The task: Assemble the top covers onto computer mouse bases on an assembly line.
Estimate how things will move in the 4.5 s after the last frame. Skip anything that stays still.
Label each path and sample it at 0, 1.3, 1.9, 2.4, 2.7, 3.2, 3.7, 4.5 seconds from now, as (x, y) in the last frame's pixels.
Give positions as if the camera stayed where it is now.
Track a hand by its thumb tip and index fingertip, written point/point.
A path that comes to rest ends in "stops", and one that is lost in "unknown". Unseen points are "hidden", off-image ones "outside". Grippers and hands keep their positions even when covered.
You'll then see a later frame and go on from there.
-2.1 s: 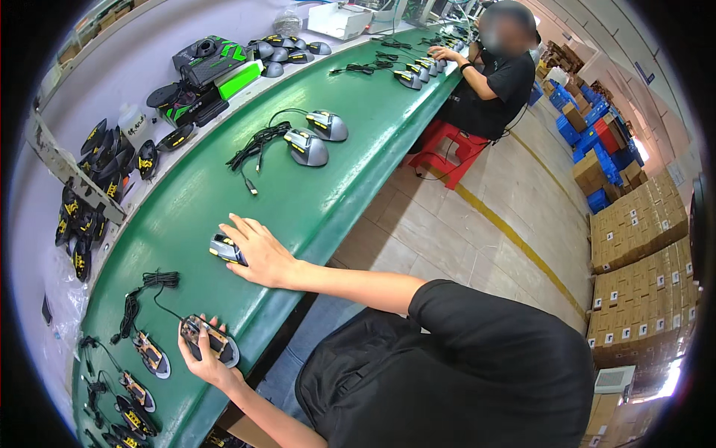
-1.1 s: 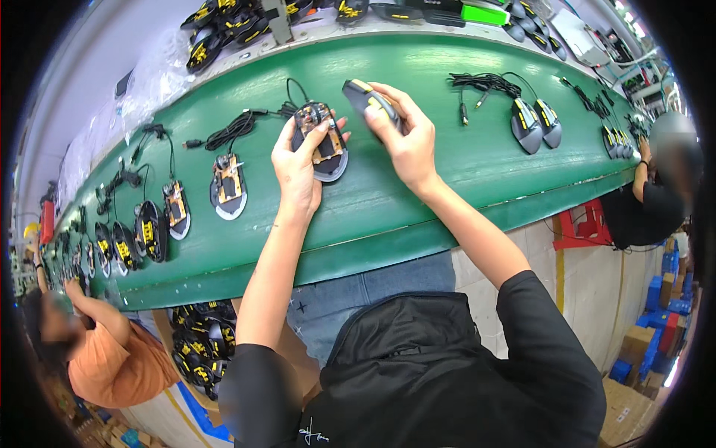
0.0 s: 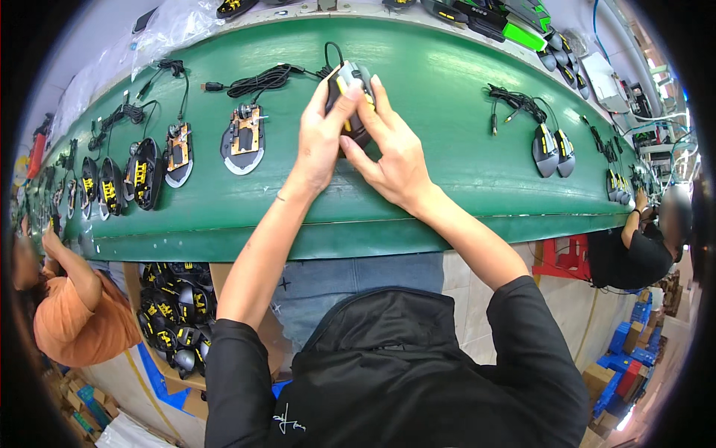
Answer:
wired mouse base with circuit board: (350, 109) (343, 120) (490, 148) (528, 144) (535, 153) stops
gray and yellow mouse top cover: (352, 99) (342, 122) (492, 146) (529, 142) (535, 151) stops
wired mouse base with circuit board: (244, 139) (244, 139) (244, 139) (244, 139) (244, 139) (263, 124) (274, 141) (294, 210)
gray and yellow mouse top cover: (398, 3) (398, 3) (398, 3) (398, 3) (398, 3) (398, 3) (398, 3) (393, 58)
left hand: (347, 82)/(356, 71) (273, 109)/(300, 85) (334, 94)/(352, 100) (323, 143)/(332, 146) (288, 224)/(287, 212) (288, 126)/(244, 122) (280, 131)/(255, 128) (263, 177)/(293, 150)
right hand: (346, 140)/(358, 87) (352, 155)/(372, 99) (504, 155)/(504, 146) (519, 155)/(547, 142) (374, 134)/(376, 94) (175, 174)/(174, 172) (290, 28)/(285, 21) (425, 42)/(420, 42)

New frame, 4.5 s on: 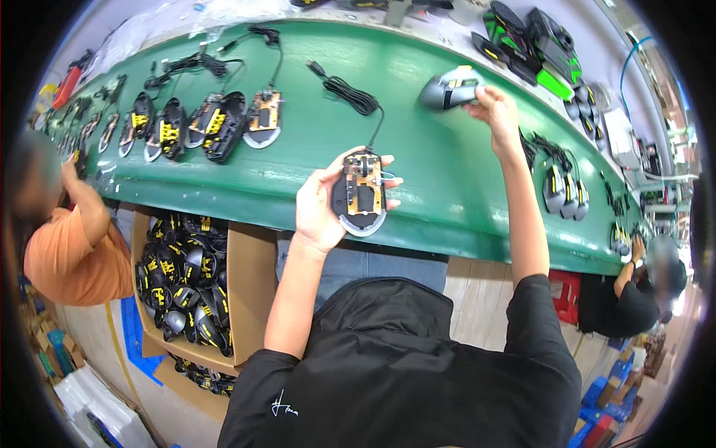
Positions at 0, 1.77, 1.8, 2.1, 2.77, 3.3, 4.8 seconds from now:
wired mouse base with circuit board: (361, 193) (357, 221) (355, 220) (356, 217) (337, 199) (343, 217) (377, 218)
gray and yellow mouse top cover: (451, 90) (461, 160) (461, 160) (461, 160) (461, 160) (454, 156) (377, 220)
left hand: (335, 158)/(366, 143) (337, 182)/(369, 183) (333, 180)/(367, 178) (332, 181)/(363, 174) (349, 189)/(343, 168) (343, 195)/(342, 165) (358, 228)/(353, 194)
right hand: (482, 83)/(477, 82) (390, 169)/(391, 166) (402, 163)/(401, 163) (385, 194)/(394, 181) (360, 234)/(351, 219) (440, 161)/(465, 136) (385, 238)/(397, 198)

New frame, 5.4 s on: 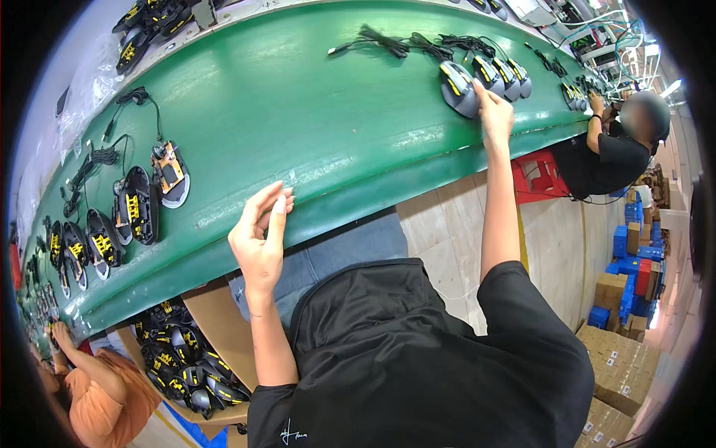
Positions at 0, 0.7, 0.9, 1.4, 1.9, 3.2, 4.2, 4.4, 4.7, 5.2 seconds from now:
wired mouse base with circuit board: (170, 174) (170, 174) (170, 174) (170, 174) (170, 174) (244, 192) (243, 204) (244, 203) (234, 204) (231, 214)
gray and yellow mouse top cover: (140, 205) (140, 205) (140, 205) (140, 205) (140, 134) (317, 105) stops
right hand: (474, 81)/(477, 91) (452, 87)/(461, 64) (458, 93)/(462, 73) (280, 112)/(256, 90) (166, 121)/(167, 110) (232, 140)/(226, 134) (258, 148)/(257, 142) (259, 152)/(255, 141) (240, 161)/(238, 141) (233, 160)/(237, 142)

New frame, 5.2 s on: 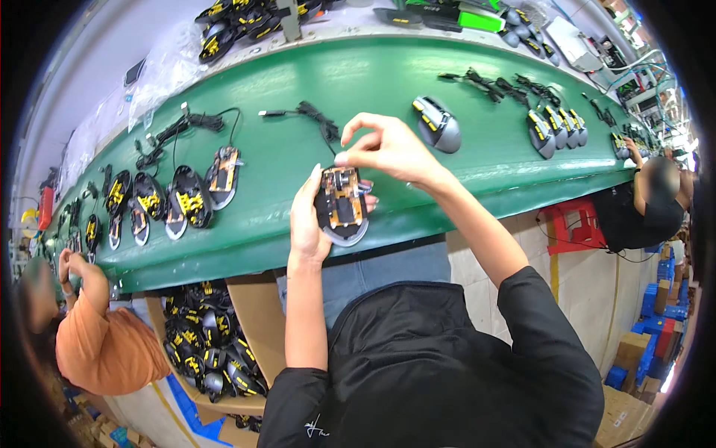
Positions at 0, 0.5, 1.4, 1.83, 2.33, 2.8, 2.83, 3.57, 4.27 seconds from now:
wired mouse base with circuit board: (342, 205) (333, 201) (313, 209) (313, 210) (317, 207) (308, 224) (314, 220) (304, 236) (312, 209)
gray and yellow mouse top cover: (436, 123) (436, 123) (421, 124) (428, 136) (525, 62) (509, 12) (516, 12) (490, 18) hidden
left hand: (313, 168)/(351, 168) (309, 172)/(338, 157) (321, 181)/(320, 167) (314, 189)/(314, 170) (312, 202)/(303, 180) (305, 228)/(292, 207) (308, 226)/(296, 205) (305, 233)/(292, 216) (304, 208)/(297, 186)
right hand: (345, 161)/(349, 147) (356, 178)/(365, 165) (422, 120)/(432, 96) (426, 154)/(455, 118) (513, 74)/(534, 65) (506, 19)/(520, 27) (509, 19)/(520, 27) (509, 28)/(520, 31) (453, 165)/(447, 139)

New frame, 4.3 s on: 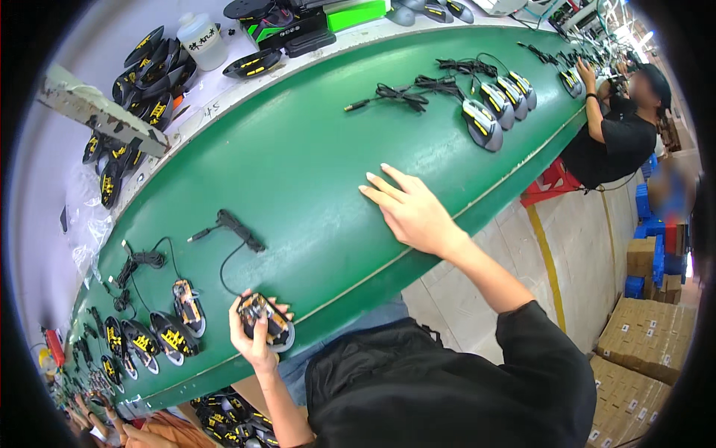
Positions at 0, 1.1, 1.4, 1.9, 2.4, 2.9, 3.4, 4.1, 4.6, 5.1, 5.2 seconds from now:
wired mouse base with circuit board: (266, 323) (258, 336) (255, 335) (254, 334) (255, 331) (251, 336) (246, 359) (246, 378) (247, 374) (318, 231) (381, 158)
gray and yellow mouse top cover: (252, 64) (252, 64) (254, 56) (341, 172) (314, 207) (314, 249) (246, 336) (251, 367) (250, 369) (321, 218) (382, 151)
left hand: (261, 314)/(246, 291) (268, 293)/(258, 275) (269, 291)/(259, 272) (259, 300)/(249, 279) (250, 308)/(239, 286) (244, 309)/(232, 283) (221, 323)/(227, 293) (249, 353)/(248, 332) (211, 352)/(230, 329) (252, 330)/(252, 303) (254, 335)/(254, 314)
right hand: (386, 205)/(370, 181) (228, 119)/(227, 112) (268, 56)/(268, 47) (319, 155)/(321, 155) (298, 199)/(322, 164) (316, 254)/(319, 212) (265, 342)/(240, 327) (283, 351)/(263, 314) (277, 361)/(267, 332) (355, 187)/(360, 170) (405, 122)/(411, 119)

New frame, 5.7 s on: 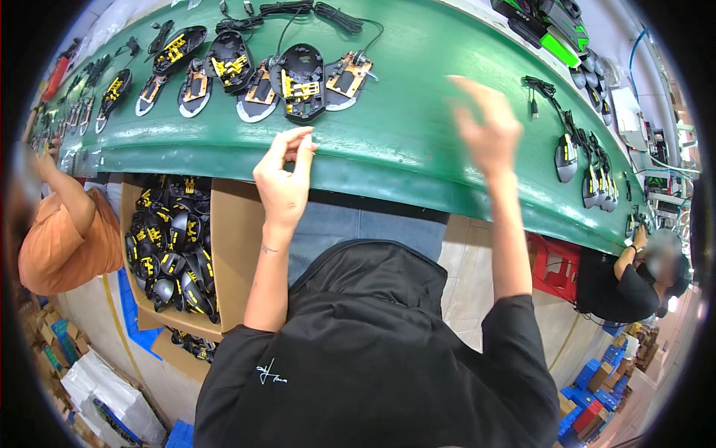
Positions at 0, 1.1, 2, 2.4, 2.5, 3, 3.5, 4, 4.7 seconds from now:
wired mouse base with circuit board: (346, 80) (367, 102) (370, 134) (357, 125) (360, 128) (366, 130) (358, 139) (360, 135) (369, 145)
gray and yellow mouse top cover: (302, 82) (464, 127) (465, 132) (465, 132) (465, 132) (471, 128) (357, 124) (359, 128) (362, 143)
left hand: (308, 140)/(309, 129) (384, 94)/(362, 88) (362, 100)/(384, 94) (375, 107)/(369, 91) (375, 107)/(367, 93) (380, 116)/(375, 96) (338, 105)/(364, 89) (343, 108)/(362, 95) (377, 129)/(372, 116)
right hand: (464, 107)/(464, 88) (447, 131)/(480, 108) (389, 131)/(391, 115) (381, 159)/(366, 140) (444, 140)/(450, 120) (464, 127)/(488, 108) (347, 149)/(362, 106) (384, 135)/(409, 104) (380, 172)/(398, 134)

